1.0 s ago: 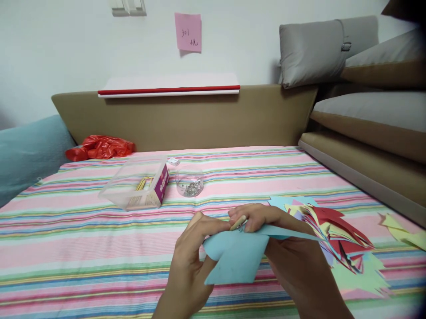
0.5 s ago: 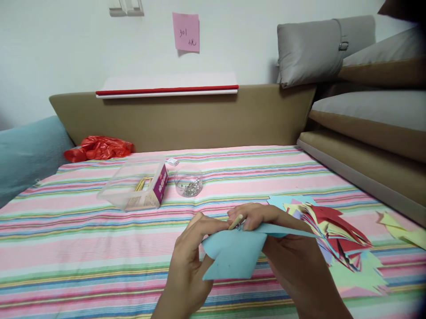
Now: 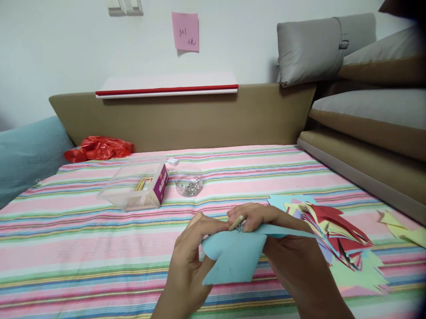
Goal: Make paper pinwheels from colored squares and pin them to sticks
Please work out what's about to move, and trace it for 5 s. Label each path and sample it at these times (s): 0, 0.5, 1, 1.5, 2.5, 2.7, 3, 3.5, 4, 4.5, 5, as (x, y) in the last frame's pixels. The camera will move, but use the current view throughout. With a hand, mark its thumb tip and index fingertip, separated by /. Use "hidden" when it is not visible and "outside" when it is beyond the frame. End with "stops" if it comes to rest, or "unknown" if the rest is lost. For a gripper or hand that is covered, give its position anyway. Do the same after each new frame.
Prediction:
light blue paper pinwheel on a stick: (240, 248) (240, 248) (238, 246) (238, 248) (235, 249) (233, 248) (233, 246) (232, 245) (229, 243) (232, 245) (233, 244)
left hand: (223, 244)/(231, 232) (223, 243)/(232, 232) (223, 240)/(231, 230) (222, 245)/(230, 231) (218, 243)/(226, 233) (216, 242)/(225, 233) (216, 243)/(225, 232) (213, 240)/(224, 231) (212, 240)/(222, 230) (211, 242)/(224, 231) (209, 243)/(225, 231)
right hand: (246, 232)/(248, 232) (242, 233)/(247, 233) (243, 231)/(249, 232) (242, 232)/(246, 232) (241, 231)/(243, 232) (240, 230)/(241, 232) (239, 230)/(241, 232) (240, 229)/(239, 232) (236, 228)/(236, 232) (238, 231)/(244, 222) (237, 236)/(230, 217)

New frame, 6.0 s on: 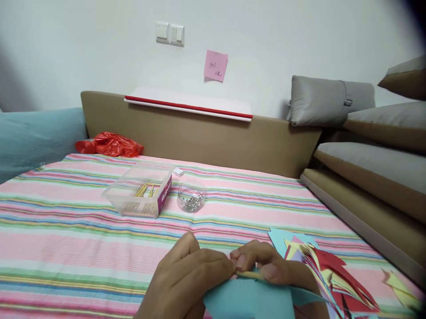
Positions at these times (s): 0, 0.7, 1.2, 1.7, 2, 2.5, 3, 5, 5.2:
light blue paper pinwheel on a stick: (253, 298) (255, 300) (251, 306) (252, 303) (254, 304) (213, 212) (195, 210) (284, 175) (286, 177)
left hand: (229, 290)/(245, 275) (228, 315)/(243, 278) (229, 310)/(247, 281) (230, 302)/(242, 279) (230, 301)/(244, 279) (212, 238)/(214, 241) (204, 228)/(204, 222) unknown
right hand: (259, 274)/(243, 270) (292, 292)/(275, 247) (251, 291)/(240, 282) (264, 277)/(246, 276) (270, 288)/(249, 276) (252, 255)/(249, 218) (198, 250)/(196, 276) (290, 185)/(294, 185) unknown

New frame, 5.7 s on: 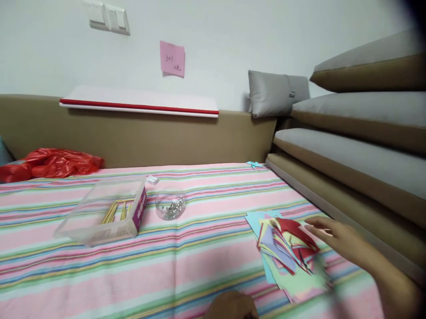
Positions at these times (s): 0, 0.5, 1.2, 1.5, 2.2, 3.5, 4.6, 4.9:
red pinwheel paper: (296, 231) (297, 232) (206, 249) (201, 252) (190, 242) (205, 251) (189, 244) (188, 242)
right hand: (303, 223)/(301, 221) (301, 228)/(294, 224) (216, 227)/(214, 237) (213, 230)/(207, 226) (204, 253)/(200, 251) (213, 243)/(207, 237) (210, 243)/(215, 232) (199, 256)/(196, 255)

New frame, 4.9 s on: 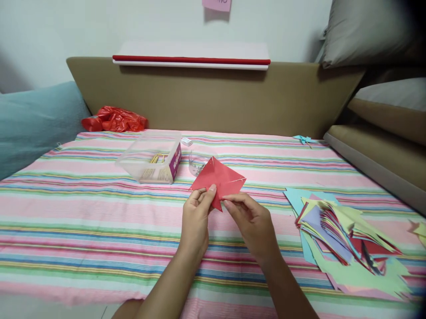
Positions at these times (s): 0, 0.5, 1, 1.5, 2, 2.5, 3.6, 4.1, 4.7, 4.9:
red pinwheel paper: (218, 183) (229, 184) (231, 185) (234, 189) (242, 198) (240, 188) (227, 187) (231, 188) stops
left hand: (217, 186)/(214, 189) (229, 191)/(221, 197) (231, 193)/(224, 198) (231, 193)/(226, 202) (240, 203)/(230, 193) (237, 194)/(233, 186) (226, 189)/(225, 190) (233, 192)/(231, 194) stops
right hand: (226, 204)/(223, 202) (235, 195)/(236, 195) (235, 195)/(237, 197) (263, 184)/(254, 184) (241, 201)/(238, 199) (239, 192)/(233, 189) (237, 195)/(237, 197) stops

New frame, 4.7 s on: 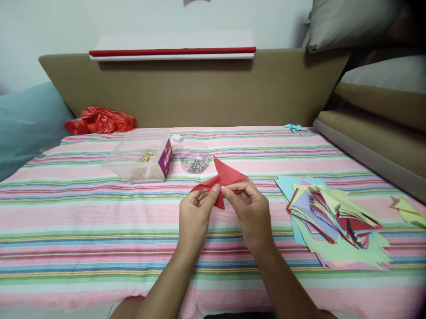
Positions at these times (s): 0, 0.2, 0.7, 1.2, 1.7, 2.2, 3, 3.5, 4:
red pinwheel paper: (220, 181) (219, 182) (223, 181) (224, 187) (227, 202) (233, 181) (208, 183) (210, 182) (217, 183)
left hand: (222, 186)/(220, 188) (220, 186)/(218, 188) (224, 187)/(222, 190) (224, 188)/(217, 198) (229, 202)/(213, 216) (229, 193)/(226, 183) (208, 181)/(206, 190) (211, 182)/(209, 187) (219, 185)/(218, 189)
right hand: (223, 188)/(226, 190) (224, 188)/(225, 190) (226, 187)/(228, 189) (233, 187)/(236, 174) (225, 201)/(222, 202) (237, 181)/(232, 181) (231, 193)/(242, 179) (223, 191)/(221, 192) (223, 188)/(228, 193)

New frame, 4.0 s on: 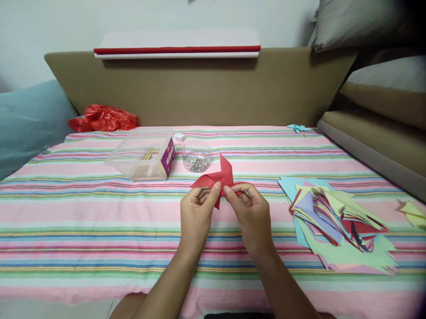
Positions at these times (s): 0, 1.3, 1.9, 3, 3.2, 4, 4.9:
red pinwheel paper: (220, 182) (218, 185) (254, 240) (216, 204) (219, 205) (205, 185) (209, 178)
left hand: (222, 184)/(221, 188) (220, 183)/(216, 191) (242, 240)/(238, 245) (204, 239)/(237, 221) (210, 231)/(242, 223) (199, 179)/(207, 191) (209, 177)/(208, 182)
right hand: (226, 187)/(230, 192) (261, 179)/(252, 182) (218, 165)/(214, 163) (196, 163)/(198, 159) (195, 163)/(196, 160) unknown

